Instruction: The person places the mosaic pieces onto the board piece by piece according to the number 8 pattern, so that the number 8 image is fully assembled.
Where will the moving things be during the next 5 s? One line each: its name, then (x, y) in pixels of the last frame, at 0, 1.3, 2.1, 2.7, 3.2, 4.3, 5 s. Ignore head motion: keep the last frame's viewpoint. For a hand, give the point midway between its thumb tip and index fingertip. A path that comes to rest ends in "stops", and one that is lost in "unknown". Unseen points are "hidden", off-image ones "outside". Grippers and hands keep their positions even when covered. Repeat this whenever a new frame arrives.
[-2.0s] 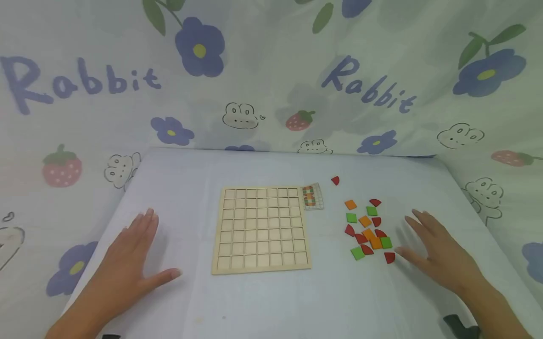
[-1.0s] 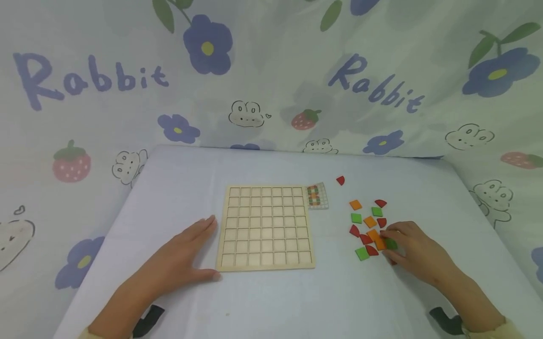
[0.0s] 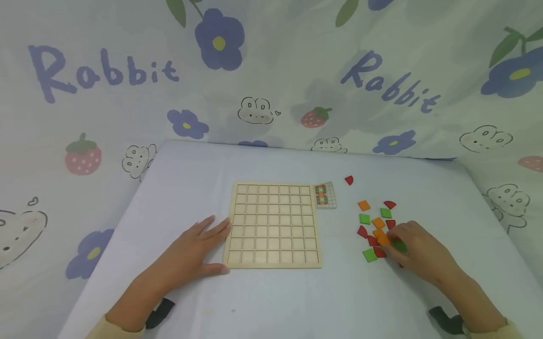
orange square tile: (384, 240) (281, 184) (274, 189) stops
right hand: (379, 247) (275, 189) (267, 191) (269, 192) (305, 198) (356, 231) (355, 234)

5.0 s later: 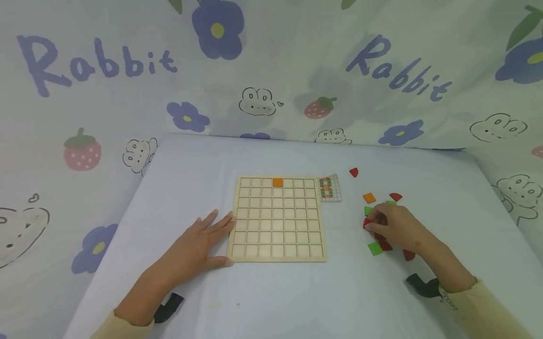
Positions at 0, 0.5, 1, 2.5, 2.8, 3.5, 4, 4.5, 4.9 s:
red quarter-circle tile: (367, 223) (360, 218) (314, 188) (288, 182) stops
right hand: (360, 228) (355, 220) (309, 187) (285, 185) (300, 184) (359, 207) (368, 213) (369, 213) (362, 205)

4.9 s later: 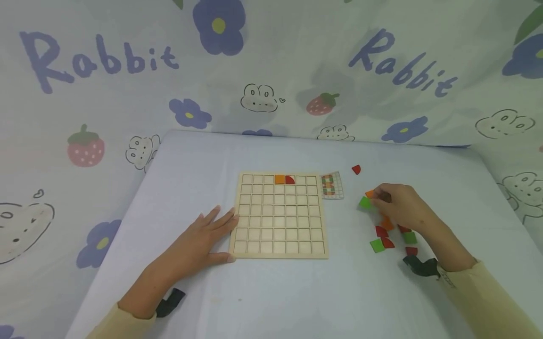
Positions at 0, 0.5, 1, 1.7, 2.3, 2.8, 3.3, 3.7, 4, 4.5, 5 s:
green square tile: (366, 202) (317, 188) (291, 187) stops
right hand: (364, 203) (315, 187) (286, 184) (284, 186) (284, 186) (302, 189) (345, 211) (366, 230) (372, 241) (376, 244) (379, 242)

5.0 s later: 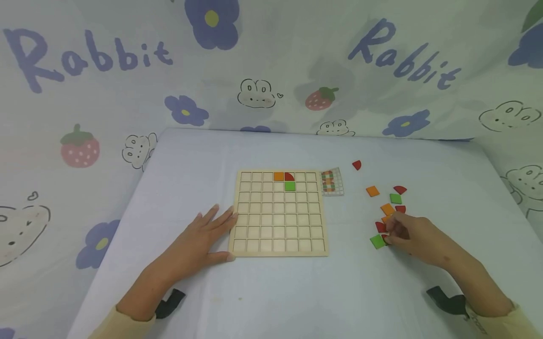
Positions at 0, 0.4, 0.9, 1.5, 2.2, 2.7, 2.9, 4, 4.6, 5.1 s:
red quarter-circle tile: (387, 239) (386, 237) (389, 236) (366, 227) (298, 197) (291, 196) stops
right hand: (381, 239) (378, 243) (380, 244) (363, 229) (295, 198) (289, 199) (289, 202) (297, 208) (361, 221) (382, 228)

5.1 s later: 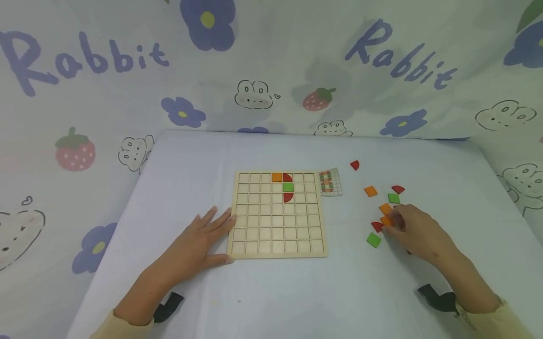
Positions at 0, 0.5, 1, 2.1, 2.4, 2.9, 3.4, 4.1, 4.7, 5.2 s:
orange square tile: (387, 221) (386, 219) (388, 219) (333, 199) (305, 193) (278, 196) stops
right hand: (380, 228) (385, 227) (386, 228) (332, 204) (303, 197) (275, 200) (273, 201) (284, 198) (344, 197) (374, 204)

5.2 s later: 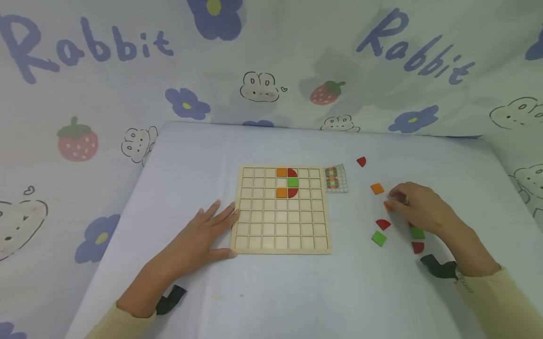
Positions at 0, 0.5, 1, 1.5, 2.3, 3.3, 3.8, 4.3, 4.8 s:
red quarter-circle tile: hidden hidden hidden hidden (409, 208) (406, 204) (406, 203) (406, 204) (371, 185)
right hand: (381, 202) (384, 208) (386, 209) (389, 204) (404, 206) (400, 208) (400, 207) (400, 206) (367, 185)

